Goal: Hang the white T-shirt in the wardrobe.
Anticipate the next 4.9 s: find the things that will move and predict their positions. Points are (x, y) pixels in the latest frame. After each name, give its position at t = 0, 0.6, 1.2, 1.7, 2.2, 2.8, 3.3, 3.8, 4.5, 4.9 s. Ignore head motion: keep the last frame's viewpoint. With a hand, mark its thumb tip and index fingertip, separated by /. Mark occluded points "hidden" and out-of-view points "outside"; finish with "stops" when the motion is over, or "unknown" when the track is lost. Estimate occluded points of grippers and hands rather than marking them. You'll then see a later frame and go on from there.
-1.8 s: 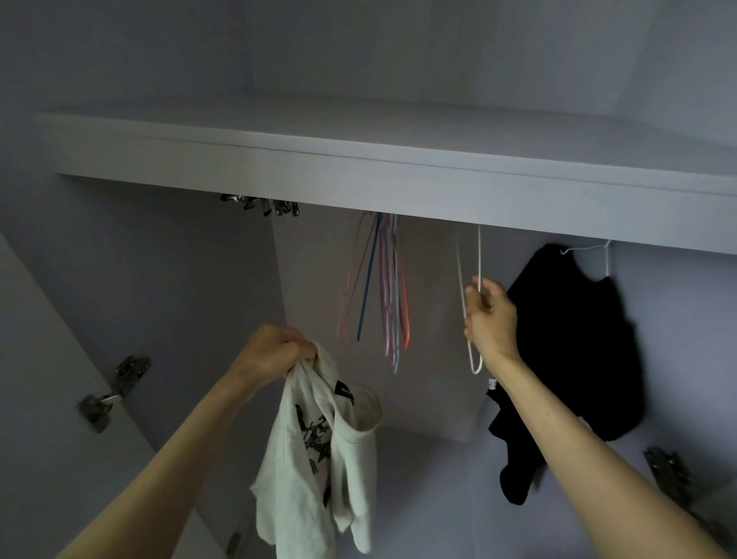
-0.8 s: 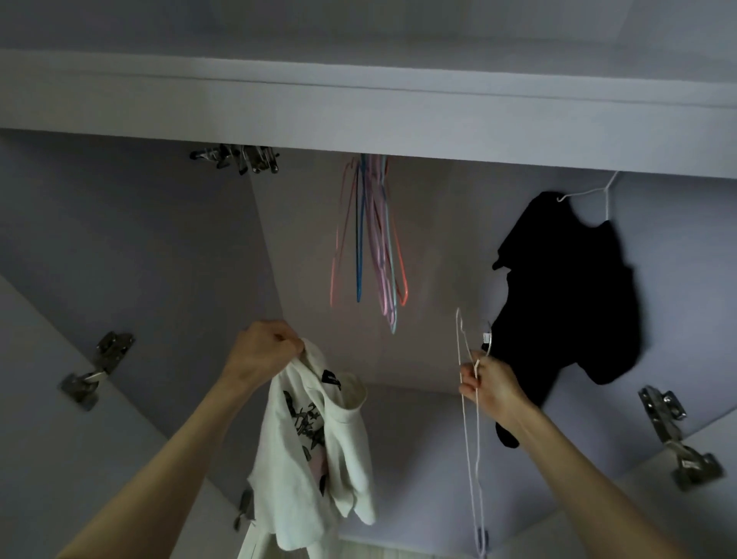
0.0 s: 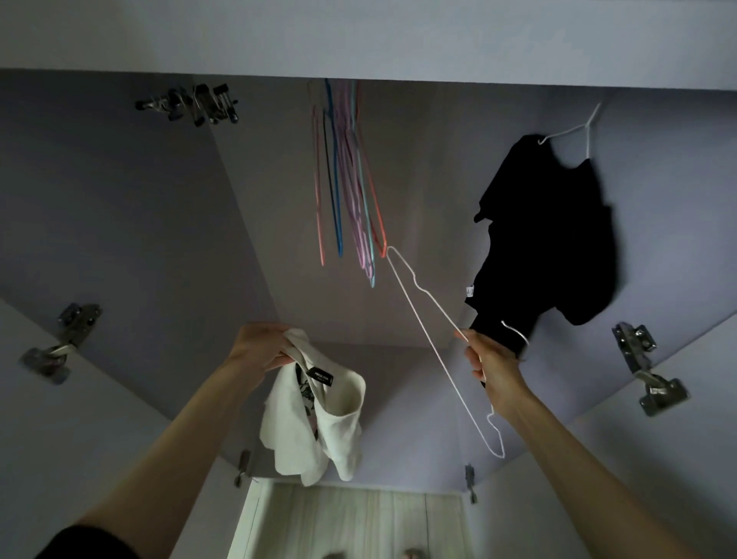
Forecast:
white printed T-shirt: (313, 413) (351, 444) (355, 413) (333, 383) (374, 393) (376, 391) (371, 398) (383, 395) (397, 378) (382, 391)
white wire hanger: (455, 346) (508, 302) (394, 326) (374, 311) (397, 319) (402, 322) (365, 329) (371, 306) (428, 274) (411, 291)
left hand: (292, 354)/(302, 339) (328, 345)/(340, 342) (318, 309)/(333, 302) (292, 275)/(305, 271) (258, 325)/(261, 323) (257, 306)/(272, 294) (284, 298)/(293, 299) (299, 334)/(300, 316) (254, 319)/(238, 307) (271, 294)/(261, 272)
right hand: (466, 332)/(454, 333) (515, 306)/(515, 344) (414, 332)/(439, 362) (399, 320)/(423, 350) (402, 314)/(441, 334) (405, 319)/(452, 329) (364, 324)/(393, 339) (373, 294)/(366, 306) (432, 263)/(426, 280) (414, 280)/(412, 299)

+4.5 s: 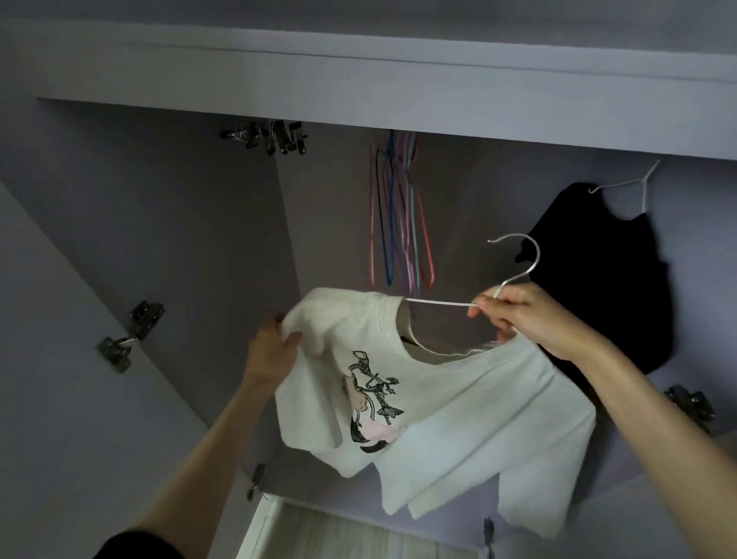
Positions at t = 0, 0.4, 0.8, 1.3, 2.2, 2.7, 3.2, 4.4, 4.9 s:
white printed T-shirt: (428, 409) (414, 419) (411, 414) (392, 403) (443, 477) (547, 476) (539, 354) (571, 312) (596, 347)
white wire hanger: (470, 309) (452, 324) (426, 299) (381, 293) (459, 387) (541, 344) (595, 247) (639, 200) (649, 190)
left hand: (295, 333)/(281, 320) (316, 312)/(309, 290) (339, 309)/(345, 311) (306, 309)/(311, 311) (391, 363)/(402, 347) (481, 276)/(538, 236) (484, 203)/(612, 118) (486, 199)/(604, 118) (511, 319)/(559, 262)
right hand: (474, 299)/(467, 315) (455, 313)/(452, 332) (462, 319)/(454, 300) (510, 328)/(506, 322) (458, 383)/(462, 393) (537, 359)/(524, 341) (585, 248)/(587, 231) (636, 219)/(630, 203) (639, 312)/(643, 278)

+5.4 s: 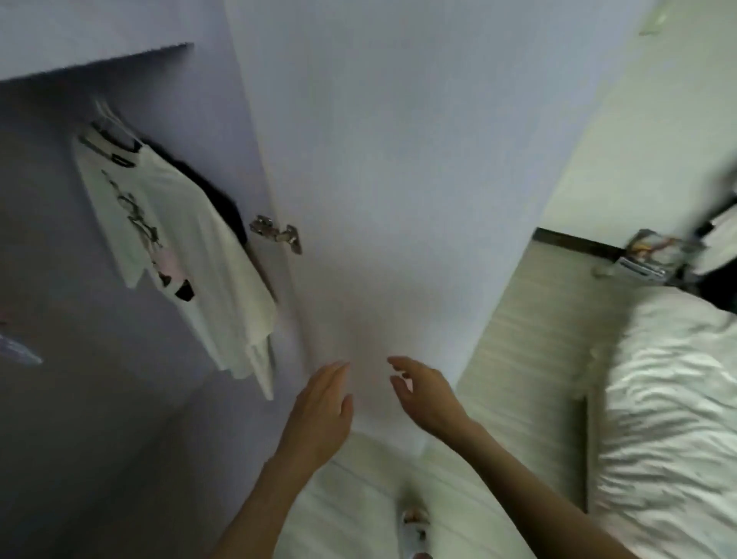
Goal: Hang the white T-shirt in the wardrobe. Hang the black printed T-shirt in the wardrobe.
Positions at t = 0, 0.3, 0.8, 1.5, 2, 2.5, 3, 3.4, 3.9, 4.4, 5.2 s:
black printed T-shirt with star trim: hidden hidden hidden hidden hidden hidden outside outside outside (433, 550) outside
left hand: (348, 385)/(346, 350) (511, 494)/(521, 456) outside outside unknown
right hand: (389, 372)/(385, 352) (588, 507)/(579, 477) outside unknown

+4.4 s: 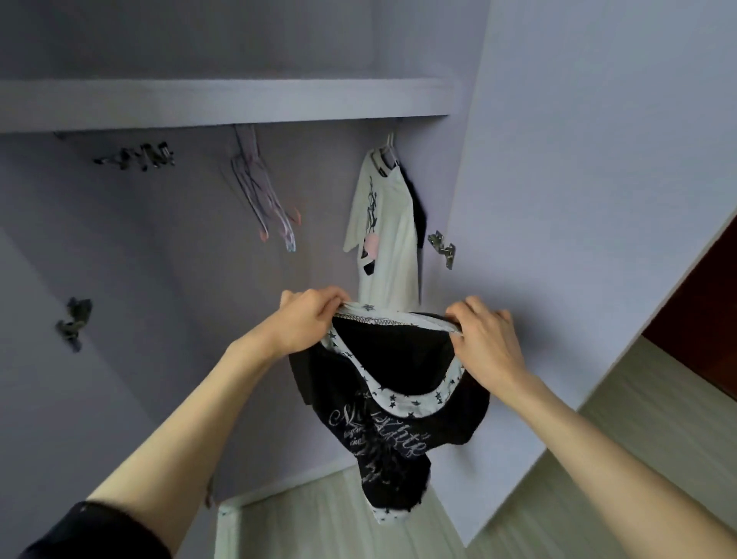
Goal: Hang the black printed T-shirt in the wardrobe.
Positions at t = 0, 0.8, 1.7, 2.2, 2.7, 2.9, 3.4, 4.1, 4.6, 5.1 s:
black printed T-shirt with star trim: (389, 403) (351, 391) (303, 354) (256, 300) (221, 311) (237, 306) (263, 295) (297, 326) (301, 323) (293, 314)
coral red hanger: (286, 198) (286, 198) (286, 198) (286, 198) (284, 191) (288, 185) (328, 220) (357, 276) (356, 261) (305, 276)
left hand: (335, 293)/(348, 300) (264, 320)/(278, 315) (251, 336)/(251, 331) (231, 286)/(233, 290) (211, 262)/(211, 263) (214, 256)/(213, 258) (243, 257)/(242, 261) (265, 288)/(264, 286) (281, 294)/(283, 298) (254, 263)/(258, 260)
right hand: (462, 330)/(449, 316) (423, 287)/(411, 283) (349, 283)/(344, 283) (311, 236)/(303, 239) (283, 190)/(281, 200) (293, 180)/(285, 180) (342, 233)/(340, 232) (369, 256)/(365, 267) (376, 246)/(375, 262) (332, 258)/(339, 271)

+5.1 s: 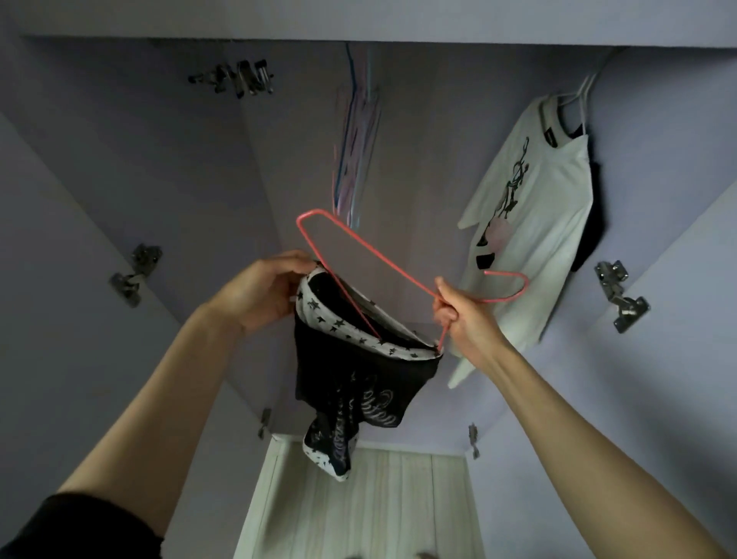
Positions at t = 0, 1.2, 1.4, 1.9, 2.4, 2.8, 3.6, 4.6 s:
black printed T-shirt with star trim: (351, 369) (421, 370) (413, 378) (404, 350) (420, 353) (438, 375) (520, 288) (515, 196)
coral red hanger: (391, 288) (436, 265) (435, 253) (428, 241) (436, 243) (459, 258) (542, 154) (565, 114)
left hand: (317, 274)/(323, 270) (348, 287)/(352, 286) (325, 270)/(331, 271) (320, 274)/(326, 273) (344, 275)/(350, 271) (363, 268)/(371, 259) (461, 112)/(487, 26) (439, 114)/(480, 19)
right hand: (435, 276)/(439, 306) (424, 237)/(446, 270) (443, 263)/(444, 257) (456, 258)/(450, 250) (449, 250)/(451, 260) (464, 258)/(464, 270) (529, 186)/(517, 173) (557, 96)/(553, 100)

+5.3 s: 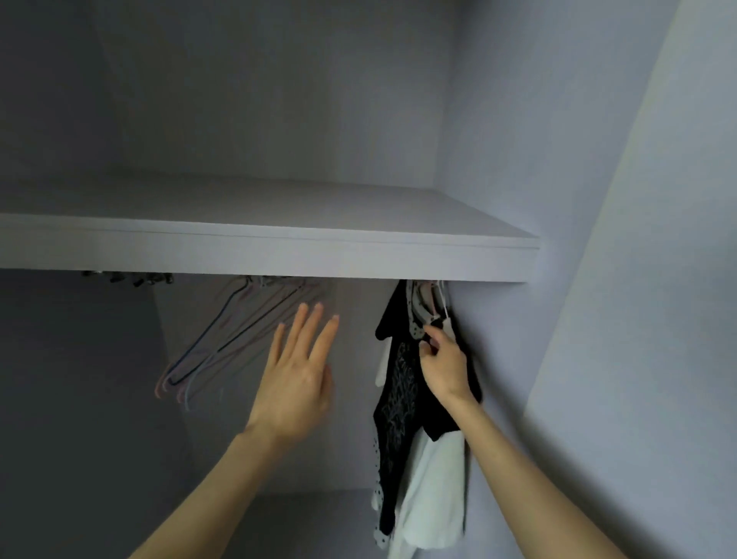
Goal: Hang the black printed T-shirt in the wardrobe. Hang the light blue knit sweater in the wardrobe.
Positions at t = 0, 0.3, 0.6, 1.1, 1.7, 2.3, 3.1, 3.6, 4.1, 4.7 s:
black printed T-shirt with star trim: (409, 398) (393, 397) stops
left hand: (321, 367)/(331, 316) (365, 496)/(379, 454) outside unknown
right hand: (425, 342)/(425, 324) (466, 506)/(460, 490) outside unknown

